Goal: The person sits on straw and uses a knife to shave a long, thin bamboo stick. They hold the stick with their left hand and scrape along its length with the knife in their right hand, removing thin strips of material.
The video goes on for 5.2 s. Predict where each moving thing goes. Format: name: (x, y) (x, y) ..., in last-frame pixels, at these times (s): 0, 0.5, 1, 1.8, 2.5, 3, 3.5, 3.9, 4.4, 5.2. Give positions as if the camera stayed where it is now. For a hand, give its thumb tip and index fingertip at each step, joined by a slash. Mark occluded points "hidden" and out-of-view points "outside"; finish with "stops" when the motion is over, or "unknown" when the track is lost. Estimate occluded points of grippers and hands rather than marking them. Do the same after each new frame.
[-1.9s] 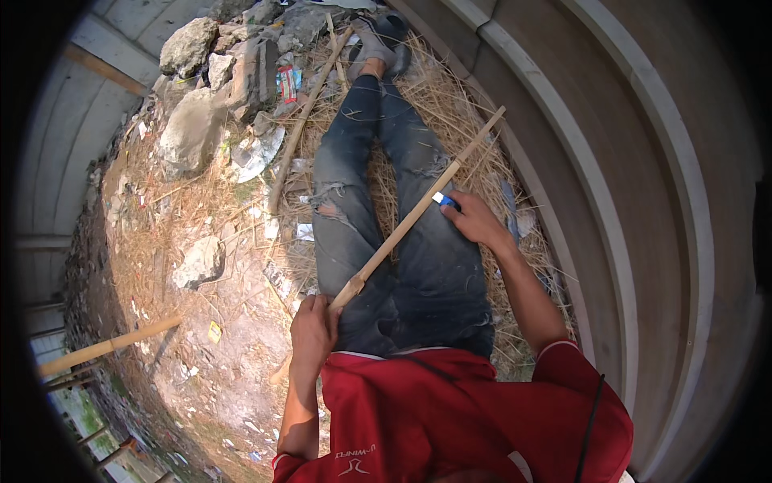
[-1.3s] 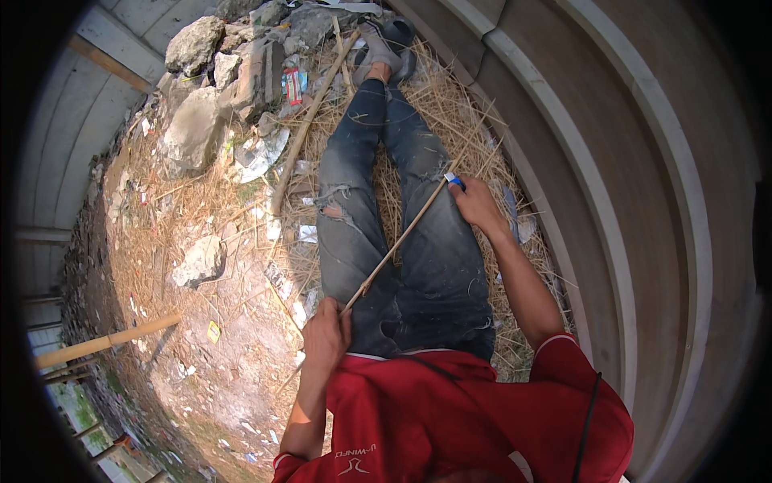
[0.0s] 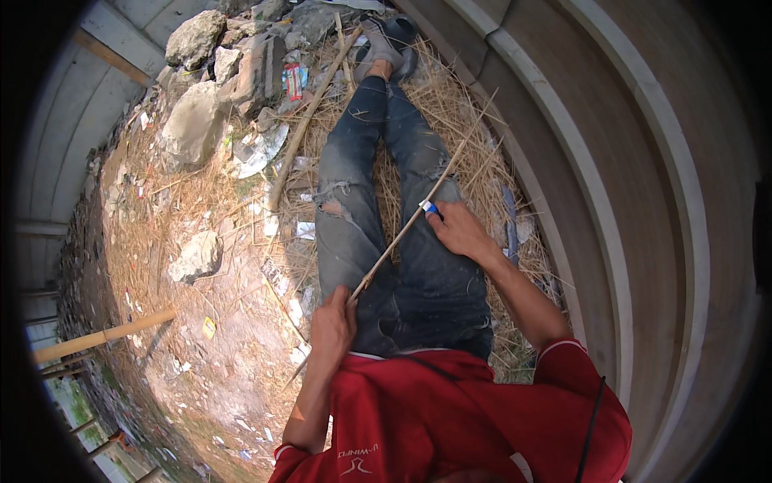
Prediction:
long thin bamboo stick: (402, 234) (403, 221) (402, 204) (387, 165) (382, 157) (328, 145) (397, 156) stops
blue utility knife: (433, 211) (446, 206) (427, 191) (429, 157) (477, 133) (414, 169) (432, 124) (420, 148) (441, 113) (420, 129)
left hand: (353, 299)/(346, 298) (360, 295)/(351, 294) (361, 285)/(352, 285) (356, 260)/(343, 266) (353, 253)/(342, 261) (326, 249)/(318, 254) (344, 259)/(343, 251) (348, 259)/(345, 252) (346, 258)/(342, 251) (340, 259)/(339, 252)
right hand: (431, 213)/(439, 216) (431, 199)/(433, 208) (425, 193)/(434, 197) (408, 161)/(424, 162) (458, 146)/(467, 136) (390, 178)/(406, 179) (421, 123)/(431, 131) (419, 141)/(434, 153) (435, 116)/(445, 130) (419, 133)/(430, 145)

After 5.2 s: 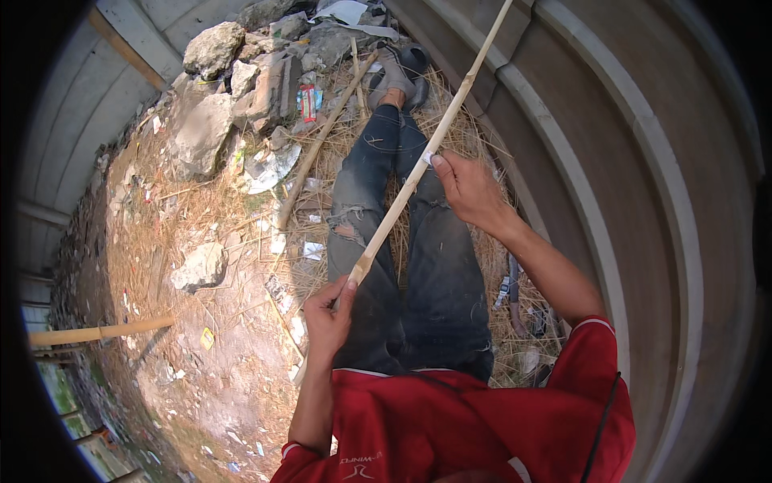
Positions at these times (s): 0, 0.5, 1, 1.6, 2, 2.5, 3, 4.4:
blue utility knife: (434, 162) (412, 216) (471, 124) (460, 134) (432, 164) (419, 182) (426, 178) (417, 196)
left hand: (350, 281)/(349, 274) (357, 282)/(359, 282) (354, 284)/(354, 278) (346, 286)/(342, 278) (351, 280)/(347, 273) (356, 277)/(355, 272) (358, 274)/(361, 274) (360, 275)/(366, 287)
right hand: (433, 165)/(442, 177) (410, 201)/(417, 218) (468, 125)/(471, 131) (460, 134)/(465, 146) (436, 160)/(446, 176) (421, 184)/(430, 198) (427, 176)/(434, 187) (419, 186)/(430, 200)

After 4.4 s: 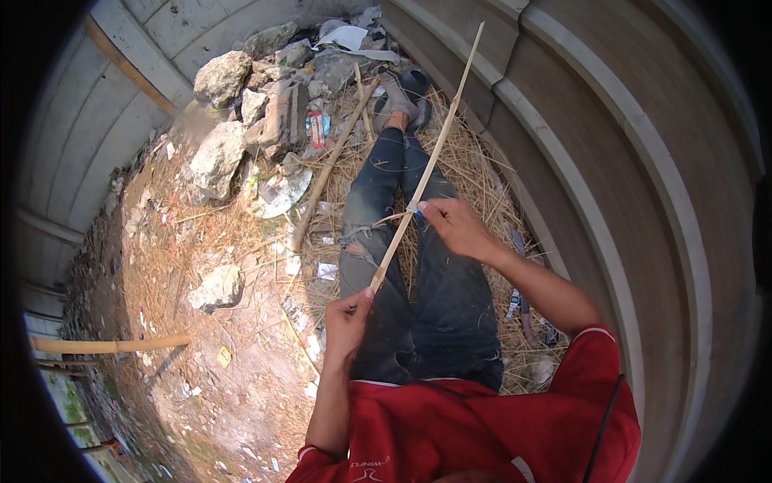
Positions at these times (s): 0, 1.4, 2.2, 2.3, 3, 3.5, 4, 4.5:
long thin bamboo stick: (415, 203) (415, 206) (416, 201) (416, 200) (394, 173) (340, 134) (348, 90) (375, 131)
blue utility knife: (420, 214) (411, 246) (404, 254) (402, 259) (408, 245) (453, 191) (448, 213) (513, 226)
left hand: (370, 291)/(376, 302) (374, 288)/(380, 301) (376, 276)/(379, 302) (377, 276)/(381, 298) (369, 270)/(370, 263) (342, 246)/(340, 241) (407, 196)/(402, 176) (421, 151)/(417, 130)
right hand: (420, 205)/(433, 217) (409, 239)/(415, 254) (403, 251)/(414, 256) (400, 253)/(408, 266) (390, 254)/(398, 260) (436, 198)/(444, 179) (409, 215)/(414, 194) (486, 234)/(489, 229)

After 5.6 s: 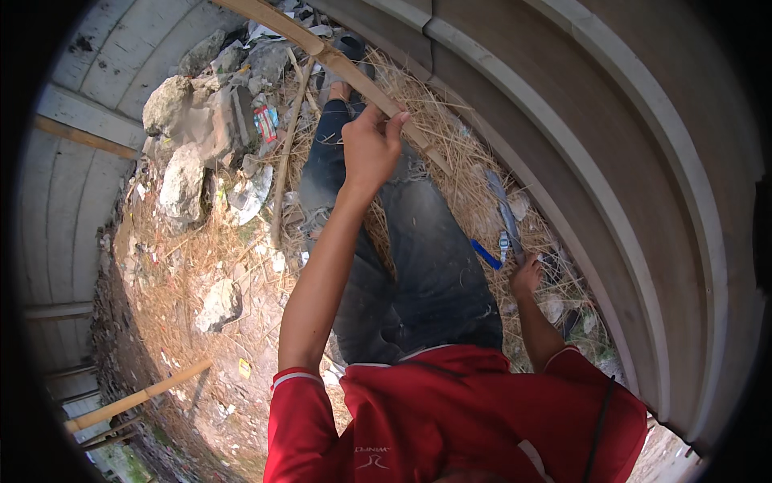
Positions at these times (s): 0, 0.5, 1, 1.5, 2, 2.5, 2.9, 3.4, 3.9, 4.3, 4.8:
long thin bamboo stick: (380, 99) (383, 92) (410, 76) (421, 75) (397, 78) (408, 70) (401, 71) (421, 73) (431, 70) (391, 63) (398, 65)
machete: (507, 217) (521, 218) (511, 162) (555, 120) (575, 113) (575, 108) (469, 173) (471, 196) (506, 136) (580, 104) (556, 120)
left hand: (401, 114)/(397, 109) (408, 113)/(400, 108) (425, 99)/(417, 90) (432, 96)/(423, 91) (413, 97)/(406, 94) (421, 96)/(414, 91) (418, 101)/(412, 94) (430, 98)/(428, 92) (436, 94)/(432, 88) (418, 96)/(413, 92) (421, 96)/(412, 96)
right hand: (517, 271)/(534, 253) (537, 243)/(558, 227) (533, 221)/(540, 212) (533, 206)/(536, 195) (539, 200)/(540, 194) (557, 183)/(552, 174) (486, 224)/(491, 225) (483, 234)/(488, 237) (493, 220)/(497, 212) (529, 196)/(526, 190) (507, 211)/(513, 207)

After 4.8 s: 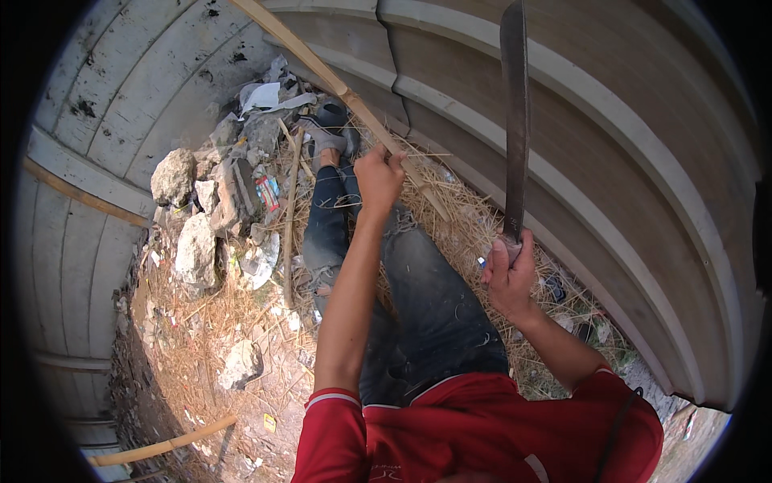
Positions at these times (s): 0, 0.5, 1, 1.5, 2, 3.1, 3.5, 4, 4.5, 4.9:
long thin bamboo stick: (376, 128) (398, 124) (393, 127) (374, 133) (379, 130) (371, 130) (371, 132) (371, 128) (379, 127) (353, 133)
machete: (516, 151) (538, 153) (534, 127) (503, 142) (508, 154) (457, 217) (483, 169) (465, 233) (469, 191) (538, 138)
left hand: (400, 153)/(393, 154) (417, 152)/(409, 147) (411, 153)/(402, 149) (399, 160)/(397, 154) (405, 156)/(402, 152) (398, 157)/(394, 154) (398, 157)/(396, 152) (399, 159)/(397, 157) (403, 156)/(399, 153) (389, 160)/(385, 157)
right hand: (487, 244)/(494, 240) (490, 248)/(495, 244) (487, 232)/(488, 228) (491, 235)/(494, 232) (497, 242)/(500, 237) (480, 257)/(487, 252) (489, 249)/(492, 246) (486, 273)/(495, 268) (486, 257)/(493, 249) (506, 237)/(506, 236)

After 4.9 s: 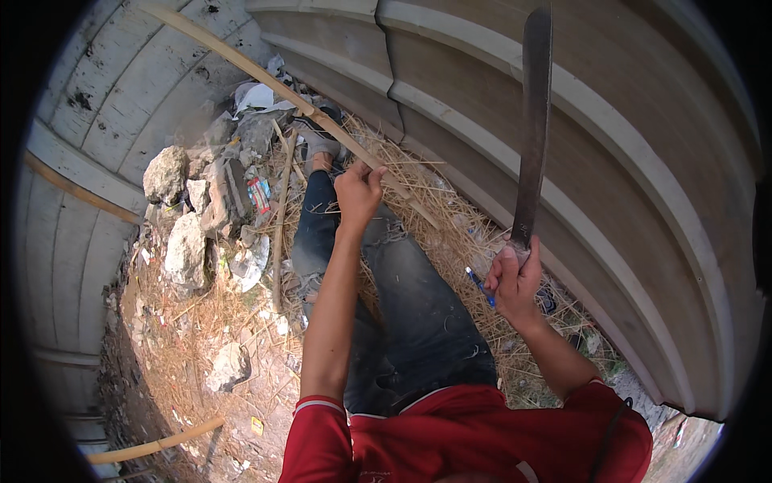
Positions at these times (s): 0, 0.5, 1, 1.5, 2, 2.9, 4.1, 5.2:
long thin bamboo stick: (345, 140) (359, 139) (347, 148) (336, 181) (354, 151) stops
machete: (533, 151) (470, 184) (526, 155) (469, 201) (461, 186) (456, 250) (442, 202) (484, 165)
left hand: (380, 168)/(376, 165) (389, 168)/(383, 165) (381, 173)/(385, 169) (364, 176)/(365, 173) (346, 113)/(373, 131) (352, 117)/(387, 138) (339, 124)/(366, 131) (337, 131)/(366, 145)
right hand: (497, 252)/(497, 249) (478, 269)/(483, 263) (509, 233)/(513, 226) (473, 267)/(479, 261) (463, 274)/(471, 264) (470, 289)/(476, 284) (458, 268)/(464, 264) (485, 228)/(485, 231)

